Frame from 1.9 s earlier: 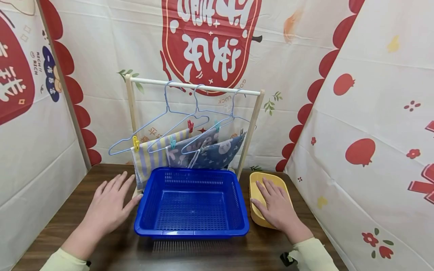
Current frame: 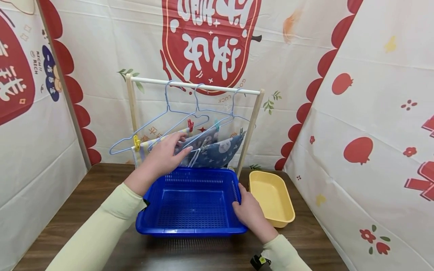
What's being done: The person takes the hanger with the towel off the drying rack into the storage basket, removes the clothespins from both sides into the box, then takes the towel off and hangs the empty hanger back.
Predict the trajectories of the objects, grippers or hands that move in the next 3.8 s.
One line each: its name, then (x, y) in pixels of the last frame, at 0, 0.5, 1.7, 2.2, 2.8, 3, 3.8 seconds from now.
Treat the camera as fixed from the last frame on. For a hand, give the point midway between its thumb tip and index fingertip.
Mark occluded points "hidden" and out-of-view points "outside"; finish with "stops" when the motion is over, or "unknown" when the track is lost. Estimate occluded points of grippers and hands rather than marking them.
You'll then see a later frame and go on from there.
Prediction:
light blue wire hanger: (232, 116) (232, 116) (232, 115) (232, 109) (220, 102) (215, 101) (196, 92)
dark blue patterned towel: (218, 155) (218, 155) (220, 154) (220, 152) (213, 150) (210, 149) (195, 153)
gray clothespin: (241, 132) (241, 132) (244, 132) (246, 126) (239, 123) (236, 121) (228, 117)
gray clothespin: (203, 146) (203, 146) hidden (204, 141) (193, 140) (188, 139) (170, 136)
left hand: (197, 141) (208, 136) (210, 136) (207, 134) (195, 132) (190, 131) (170, 122)

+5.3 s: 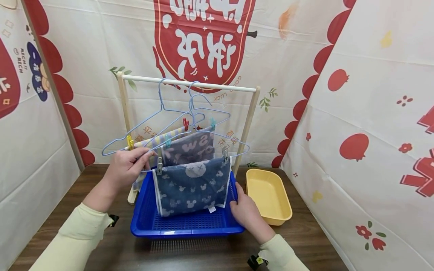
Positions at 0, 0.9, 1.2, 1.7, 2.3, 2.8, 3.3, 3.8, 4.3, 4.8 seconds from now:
light blue wire hanger: (195, 130) (194, 152) (194, 156) stops
dark blue patterned towel: (193, 186) (194, 203) (194, 206) stops
gray clothespin: (226, 157) (223, 174) (223, 177) stops
gray clothespin: (159, 166) (161, 184) (162, 188) stops
left hand: (159, 157) (162, 176) (163, 179) stops
right hand: (242, 191) (242, 190) (242, 190) (242, 190) (240, 184) (228, 176) (226, 174) (227, 175) (227, 178) (229, 175)

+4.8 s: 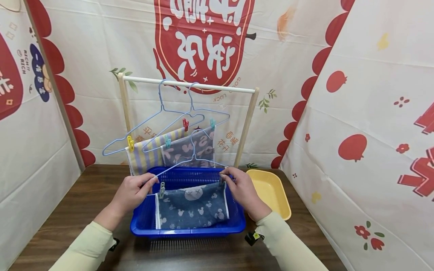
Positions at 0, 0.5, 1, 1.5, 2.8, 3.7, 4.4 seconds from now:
gray clothespin: (222, 179) (230, 173) (243, 172) (258, 171) (254, 174) (252, 180) (251, 181)
right hand: (228, 175) (233, 173) (246, 171) (260, 168) (261, 176) (262, 182) (260, 184)

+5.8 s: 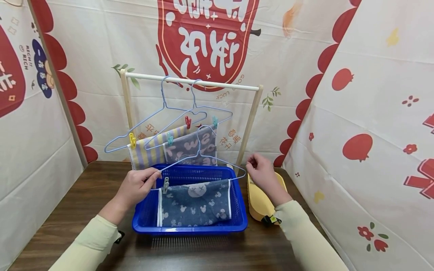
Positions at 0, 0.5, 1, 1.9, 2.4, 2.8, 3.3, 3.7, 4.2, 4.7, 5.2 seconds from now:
gray clothespin: (165, 184) (166, 185) (167, 185) (168, 183) (168, 182) (168, 184) (167, 184) (166, 184) (167, 182) (181, 172) (195, 167)
right hand: (254, 163) (217, 177) (189, 184) (172, 185) (172, 185) (173, 187) (174, 188) (172, 186) (174, 183) (185, 176) (199, 172)

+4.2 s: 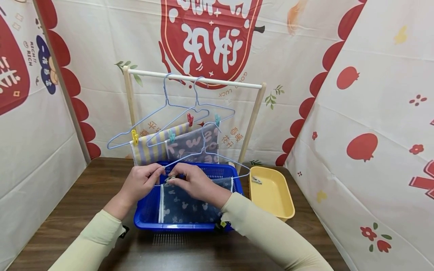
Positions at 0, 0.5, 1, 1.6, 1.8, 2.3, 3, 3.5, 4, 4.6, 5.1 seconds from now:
gray clothespin: (169, 180) (182, 169) (197, 165) (217, 162) (224, 161) (248, 159) (264, 167) (265, 172) (263, 179) stops
right hand: (175, 180) (187, 174) (200, 170) (219, 165) (227, 163) (250, 159) (269, 172) (273, 175) (274, 179) (273, 182) (272, 183)

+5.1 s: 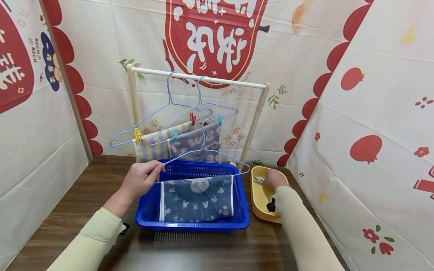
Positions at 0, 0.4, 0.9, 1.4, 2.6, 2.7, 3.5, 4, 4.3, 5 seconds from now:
dark blue patterned towel: (197, 199) (197, 200) (197, 199) (197, 200) (197, 201) (198, 201) (196, 187) (197, 181) (197, 180) (201, 174)
right hand: (274, 183) (276, 182) (269, 160) (229, 169) (209, 181) (208, 180) (211, 167) (214, 161) (215, 159) (221, 147)

